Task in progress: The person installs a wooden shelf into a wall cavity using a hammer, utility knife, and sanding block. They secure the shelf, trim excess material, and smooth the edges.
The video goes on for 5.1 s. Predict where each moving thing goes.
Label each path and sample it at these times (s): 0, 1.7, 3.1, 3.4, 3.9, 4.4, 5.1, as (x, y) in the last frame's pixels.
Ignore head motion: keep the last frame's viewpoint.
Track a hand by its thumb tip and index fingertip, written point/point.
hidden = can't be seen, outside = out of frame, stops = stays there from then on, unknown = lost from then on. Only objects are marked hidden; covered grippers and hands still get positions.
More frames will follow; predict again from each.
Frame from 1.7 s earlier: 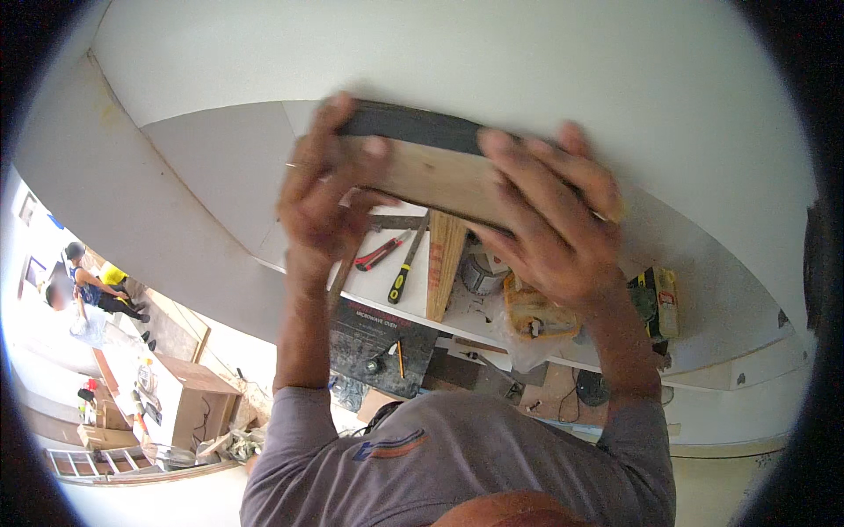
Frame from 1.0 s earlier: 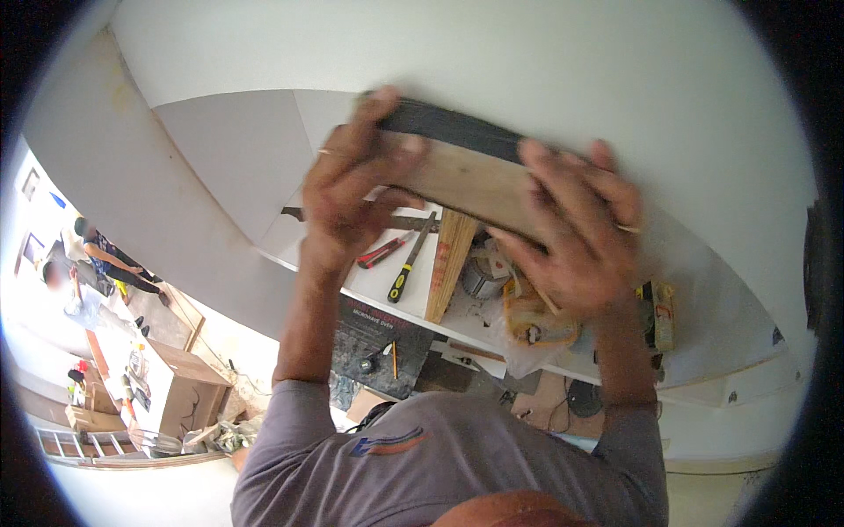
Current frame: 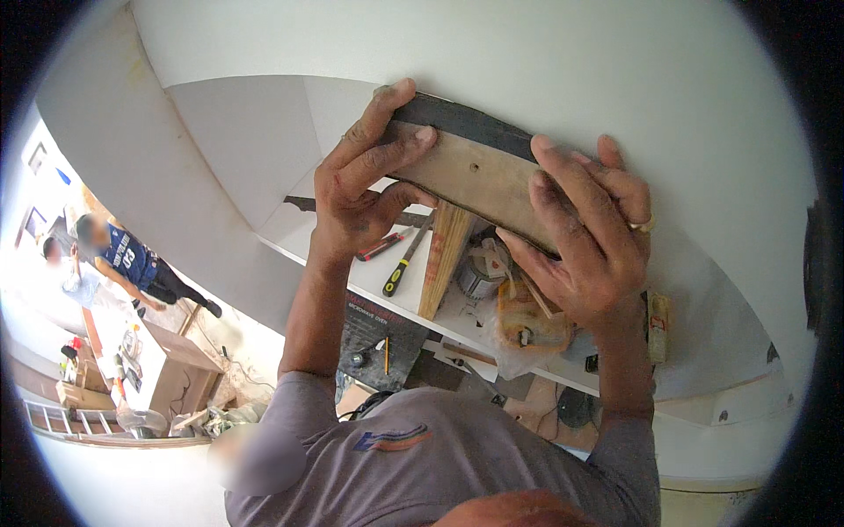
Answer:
wooden sanding block wrapped in black sandpaper: (485, 169) (307, 10) (306, 12) (304, 17) (322, 23) (315, 26) (327, 31)
left hand: (432, 196)/(431, 138) (283, 51)/(275, 8) (273, 52)/(260, 9) (271, 48)/(256, 6) (283, 59)/(269, 10) stops
right hand: (521, 233)/(531, 180) (335, 41)/outside (345, 65)/outside (350, 65)/outside (350, 60)/outside (337, 66)/(365, 9) (365, 87)/(394, 18)

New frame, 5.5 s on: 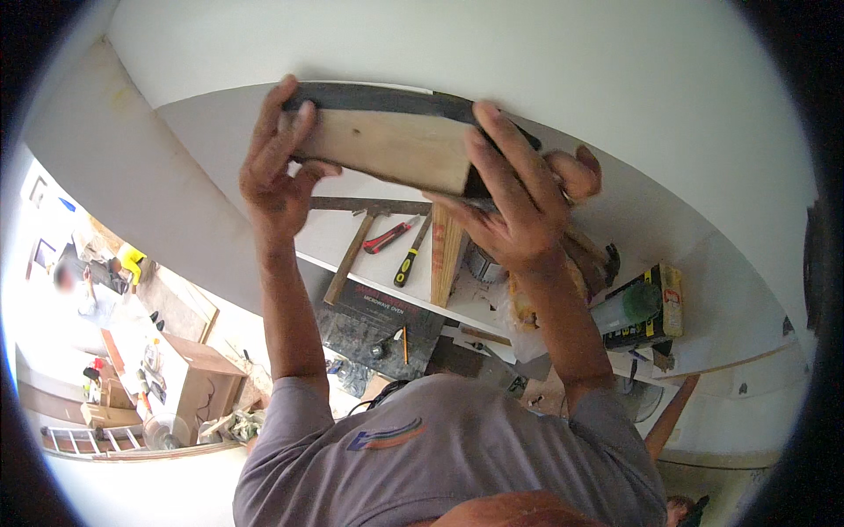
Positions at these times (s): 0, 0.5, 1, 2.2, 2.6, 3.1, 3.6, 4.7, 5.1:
wooden sanding block wrapped in black sandpaper: (394, 138) (442, 280) (325, 247) (202, 114) (285, 101) (272, 101) (297, 101) (295, 109) (266, 106)
left hand: (344, 171)/(320, 113) (410, 320)/(389, 239) (284, 280)/(347, 230) (193, 108)/(222, 78) (230, 107)/(261, 72) (224, 102)/(251, 71) (247, 99)/(272, 77) (257, 109)/(272, 81) (239, 110)/(253, 85)
right hand: (438, 208)/(471, 137) (478, 327)/(485, 268) (535, 163)/(519, 143) (513, 113)/(519, 121) (539, 101)/(529, 115) (524, 114)/(522, 130) (519, 117)/(517, 129) (526, 114)/(518, 127) (512, 118)/(500, 124)

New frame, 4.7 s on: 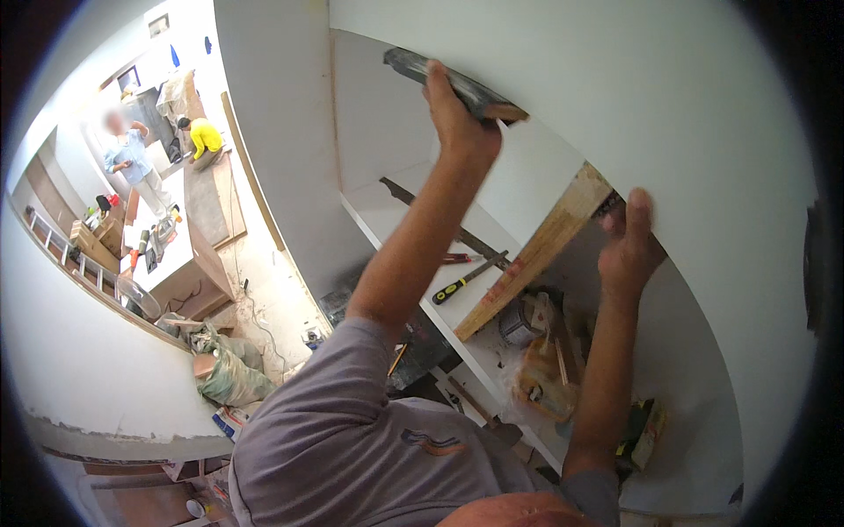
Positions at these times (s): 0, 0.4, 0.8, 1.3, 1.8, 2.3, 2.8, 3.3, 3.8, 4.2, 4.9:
wooden sanding block wrapped in black sandpaper: (455, 87) (433, 71) (465, 87) (469, 100) (414, 66) (446, 79) (384, 180) (365, 361) (370, 349) stops
left hand: (430, 65)/(447, 56) (414, 56)/(429, 49) (448, 66)/(459, 52) (466, 89)/(468, 79) (395, 50)/(410, 42) (431, 59)/(436, 72) (366, 169)/(395, 180) (361, 358)/(369, 359) (366, 347)/(376, 351) (363, 341)/(374, 344) (369, 341)/(383, 346)
right hand: (636, 191)/(624, 199) (627, 186)/(613, 188) (627, 182)/(616, 175) (622, 193)/(615, 192) (632, 212)/(629, 217) (651, 207)/(643, 214) (652, 229)/(644, 229) (504, 87)/(491, 79) (524, 91)/(488, 76) (521, 107)/(485, 80) (450, 46)/(428, 41)

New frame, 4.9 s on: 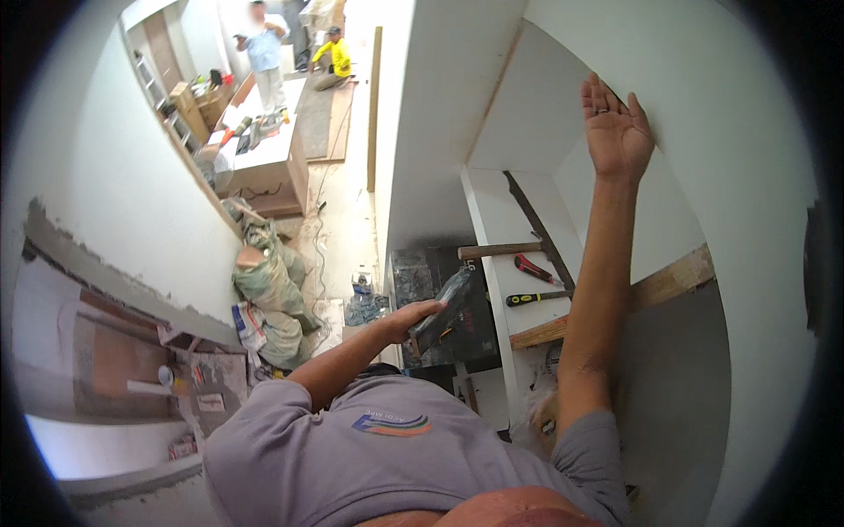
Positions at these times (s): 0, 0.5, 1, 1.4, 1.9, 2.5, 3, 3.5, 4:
wooden sanding block wrapped in black sandpaper: (442, 310) (442, 310) (444, 302) (455, 294) (444, 297) (444, 319) (439, 326) (428, 348) (287, 402)
left hand: (443, 304)/(448, 314) (441, 304)/(445, 316) (443, 292)/(447, 305) (453, 286)/(459, 300) (444, 289)/(450, 296) (444, 313)/(448, 328) (444, 324)/(445, 329) (428, 349)/(430, 351) (291, 402)/(287, 405)
right hand: (634, 100)/(612, 83) (620, 95)/(600, 74) (619, 138)/(612, 125) (660, 141)/(652, 121) (651, 127)/(678, 120) (678, 127)/(692, 143) (652, 144)/(661, 141) (650, 138)/(647, 132) (648, 129)/(644, 125)

